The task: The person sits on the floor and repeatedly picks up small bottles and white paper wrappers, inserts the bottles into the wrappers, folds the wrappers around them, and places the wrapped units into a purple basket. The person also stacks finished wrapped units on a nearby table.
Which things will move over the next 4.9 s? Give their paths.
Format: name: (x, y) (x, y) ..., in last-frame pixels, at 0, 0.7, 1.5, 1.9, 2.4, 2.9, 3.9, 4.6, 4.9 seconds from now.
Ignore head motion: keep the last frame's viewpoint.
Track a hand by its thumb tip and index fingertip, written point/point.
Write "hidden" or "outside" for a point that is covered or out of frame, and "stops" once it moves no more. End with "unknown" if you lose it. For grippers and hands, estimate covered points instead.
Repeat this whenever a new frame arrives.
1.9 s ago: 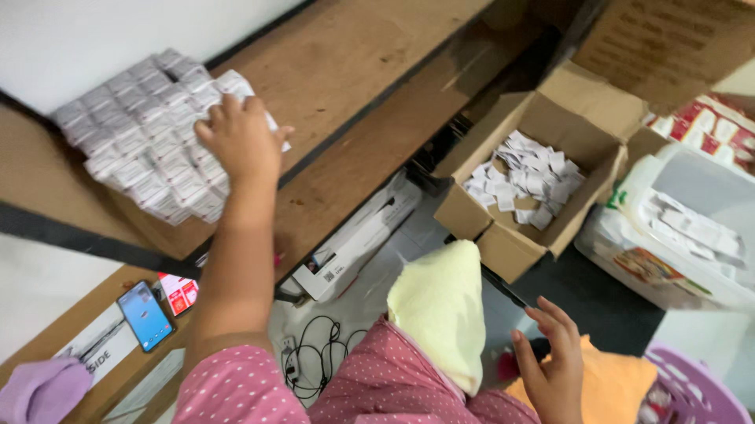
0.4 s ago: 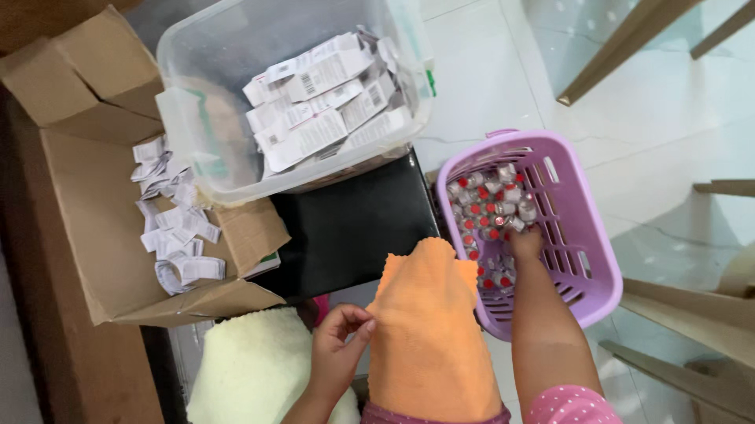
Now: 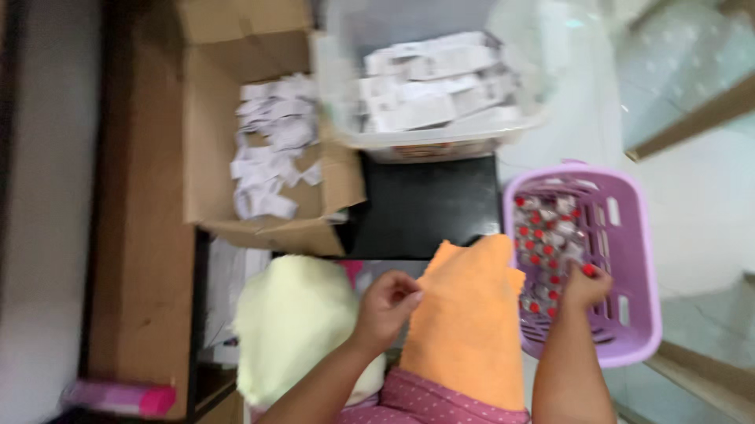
small glass vial with red cap: (584, 269) (408, 210) (405, 227) stops
folded white paper leaflet: hidden hidden hidden (358, 265) (398, 247) (414, 256) stops
small white medicine carton: hidden hidden hidden hidden hidden (440, 97) (386, 396) (335, 413) (332, 411)
left hand: (419, 295)/(414, 290) (299, 237)/(293, 239) (304, 169)/(298, 161) (378, 244)/(379, 243) (412, 242)/(402, 232) (408, 236)/(399, 236) outside/(378, 350) (320, 381)/(368, 330) (323, 387)/(360, 337)
right hand: (570, 252)/(592, 259) (407, 211)/(417, 197) (407, 211)/(426, 188) (442, 126)/(443, 117) (438, 138)/(422, 90) (454, 84)/(472, 75) outside/(421, 362) outside outside

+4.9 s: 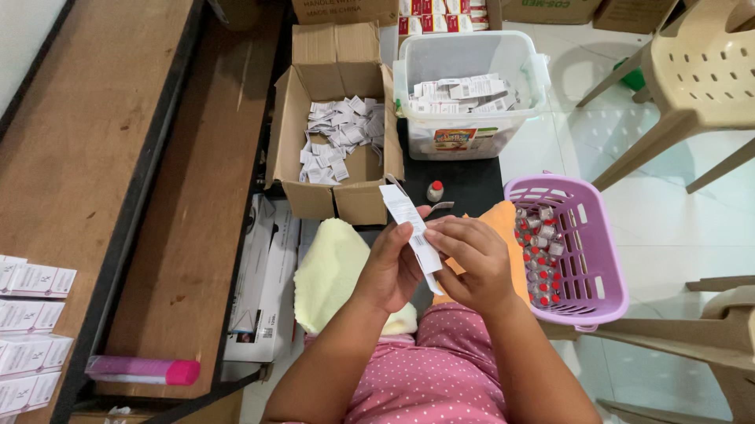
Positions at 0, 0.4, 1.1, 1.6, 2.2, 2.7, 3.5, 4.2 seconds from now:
small white medicine carton: (412, 237) (422, 233) (400, 224) (423, 240) (394, 221) (396, 226) (392, 219) (393, 227)
left hand: (405, 225)/(423, 209) (418, 231)/(430, 221) (390, 215)/(400, 206) (394, 219)/(435, 227) (377, 223)/(397, 213) (389, 250)/(402, 221) (415, 243)/(381, 207) (410, 252)/(372, 217)
right hand: (432, 259)/(430, 231) (440, 247)/(448, 235) (437, 278)/(448, 244) (426, 261)/(444, 247) (431, 259)/(429, 241) (437, 257)/(438, 247) (425, 207)/(434, 175) (431, 217)/(446, 194)

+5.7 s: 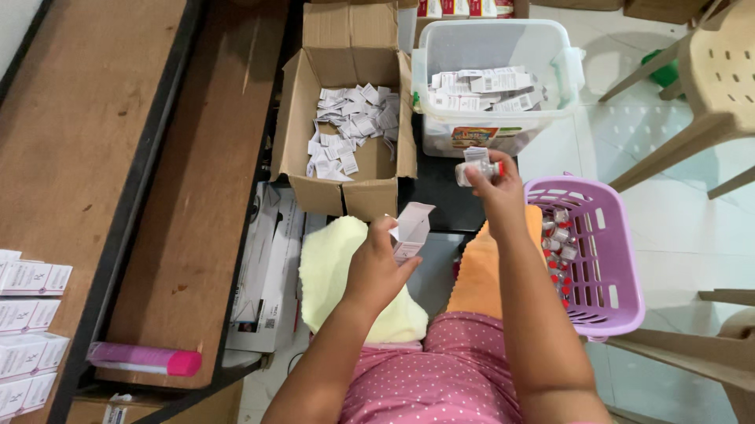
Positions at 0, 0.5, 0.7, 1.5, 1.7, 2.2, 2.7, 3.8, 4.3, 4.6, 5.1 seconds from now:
small glass vial with red cap: (478, 173) (448, 245) (454, 252) (428, 240) (435, 235) (428, 224) (429, 233) (431, 250) hidden hidden hidden
small white medicine carton: (410, 234) (423, 246) (427, 248) (416, 239) (415, 242) (408, 244) (411, 243) (430, 259) (422, 270) (426, 269) (400, 256)
left hand: (418, 259)/(392, 221) (424, 265)/(410, 233) (420, 268)/(412, 237) (411, 259)/(405, 239) (412, 259)/(411, 234) (414, 260)/(405, 234) (411, 264)/(399, 228) (445, 284)/(417, 252) (442, 283)/(406, 233) (443, 282)/(417, 236) (413, 272)/(401, 242)
right hand: (469, 171)/(481, 155) (434, 272)/(438, 234) (443, 285)/(439, 244) (422, 268)/(432, 221) (425, 258)/(438, 224) (421, 248)/(432, 216) (423, 262)/(428, 217) (472, 242)/(462, 222) (441, 273)/(429, 255) (443, 261)/(438, 251) (425, 259)/(424, 238)

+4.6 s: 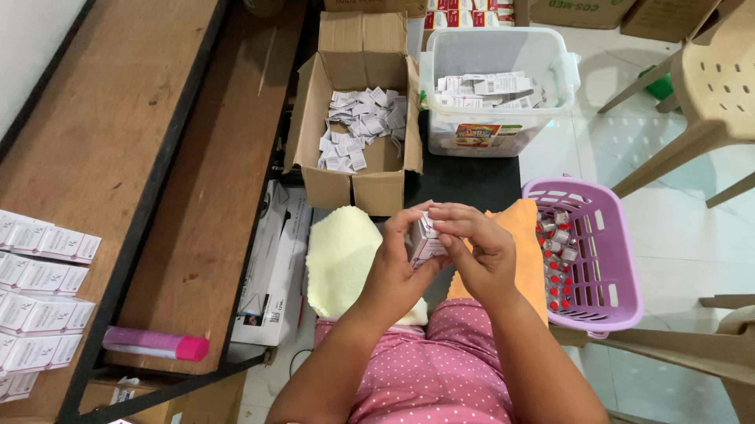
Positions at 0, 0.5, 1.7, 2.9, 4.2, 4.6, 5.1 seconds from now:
small white medicine carton: (426, 239) (402, 232) (57, 236) hidden hidden hidden hidden
folded white paper leaflet: hidden hidden hidden (437, 211) (452, 192) stops
small glass vial with red cap: hidden hidden hidden hidden hidden (568, 240) (455, 198)
left hand: (442, 258)/(418, 213) (415, 251)/(403, 222) (292, 161)/(293, 158) (427, 205)/(420, 186) (427, 232)/(423, 222) (424, 232)/(421, 222) (419, 225)/(414, 215)
right hand: (442, 236)/(437, 226) (425, 240)/(425, 219) (408, 238)/(403, 226) (438, 221)/(444, 207) (516, 288)/(521, 281) (555, 243)/(567, 246) (452, 203)/(454, 197)

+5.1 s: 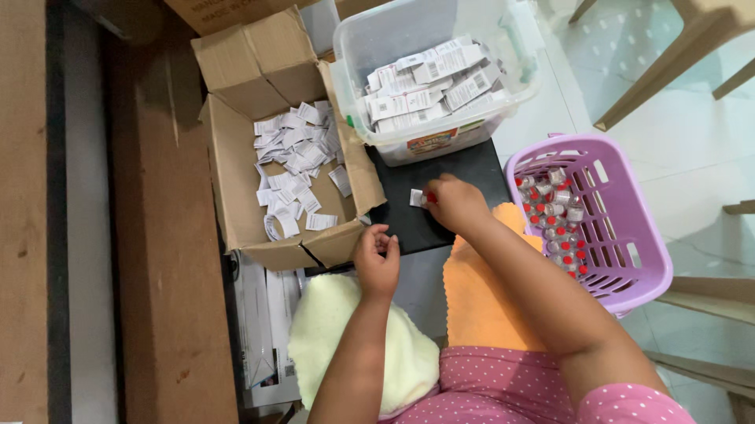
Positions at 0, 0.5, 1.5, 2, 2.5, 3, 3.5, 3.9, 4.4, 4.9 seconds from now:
small white medicine carton: hidden hidden (409, 241) (391, 258) (408, 250) (400, 259) (398, 253) (397, 257) (400, 262) (404, 257)
left hand: (396, 237)/(387, 227) (412, 237)/(404, 226) (376, 232)/(408, 221) (390, 274)/(386, 236) (395, 249)/(396, 231) (379, 255)/(385, 219) (400, 255)/(389, 221) (396, 249)/(393, 224) (380, 252)/(400, 232) (388, 240)/(409, 244)
right hand: (427, 201)/(427, 193) (457, 70)/(457, 44) (425, 271)/(405, 265) (437, 254)/(432, 240) (424, 264)/(435, 216) (416, 295)/(407, 253) (413, 267)/(409, 239) (417, 285)/(398, 266) (419, 278)/(402, 259) (409, 277)/(405, 257)

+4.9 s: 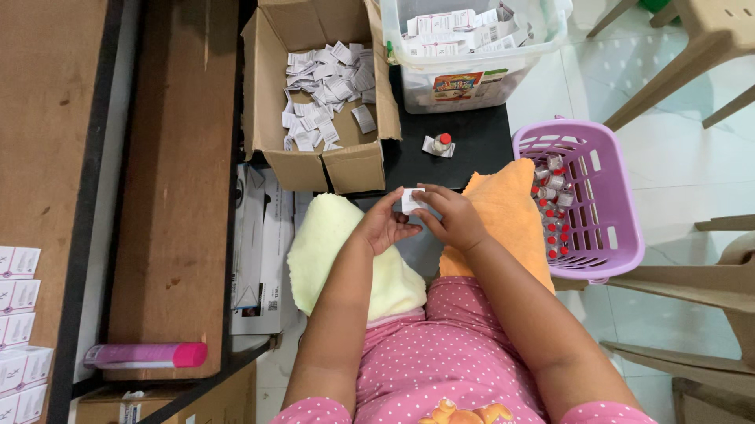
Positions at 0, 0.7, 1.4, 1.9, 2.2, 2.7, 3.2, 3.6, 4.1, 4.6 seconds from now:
folded white paper leaflet: (436, 147) (436, 147) (436, 147) (436, 147) (436, 147) (431, 145) (448, 120) hidden hidden hidden
small glass vial with red cap: (441, 143) (441, 143) (441, 143) (441, 143) (441, 143) (443, 145) (466, 141) (435, 190) (432, 191) (424, 192)
small white medicine carton: (412, 201) (414, 198) (413, 199) (410, 192) (409, 181) (404, 177) (410, 176) (418, 185) (422, 193) (418, 184)
left hand: (399, 188)/(415, 200) (401, 188)/(412, 198) (402, 188)/(410, 193) (413, 202)/(396, 180) (418, 205)/(398, 180) (413, 194)/(393, 176) (416, 193)/(404, 169) (421, 206)/(414, 171) (429, 209)/(411, 184) (423, 209)/(412, 186)
right hand: (416, 212)/(416, 193) (428, 209)/(415, 194) (420, 213)/(414, 200) (415, 223)/(411, 185) (431, 211)/(431, 185) (432, 156)/(448, 142) (461, 161)/(466, 135) (430, 206)/(426, 178) (442, 205)/(430, 185) (426, 208)/(417, 180)

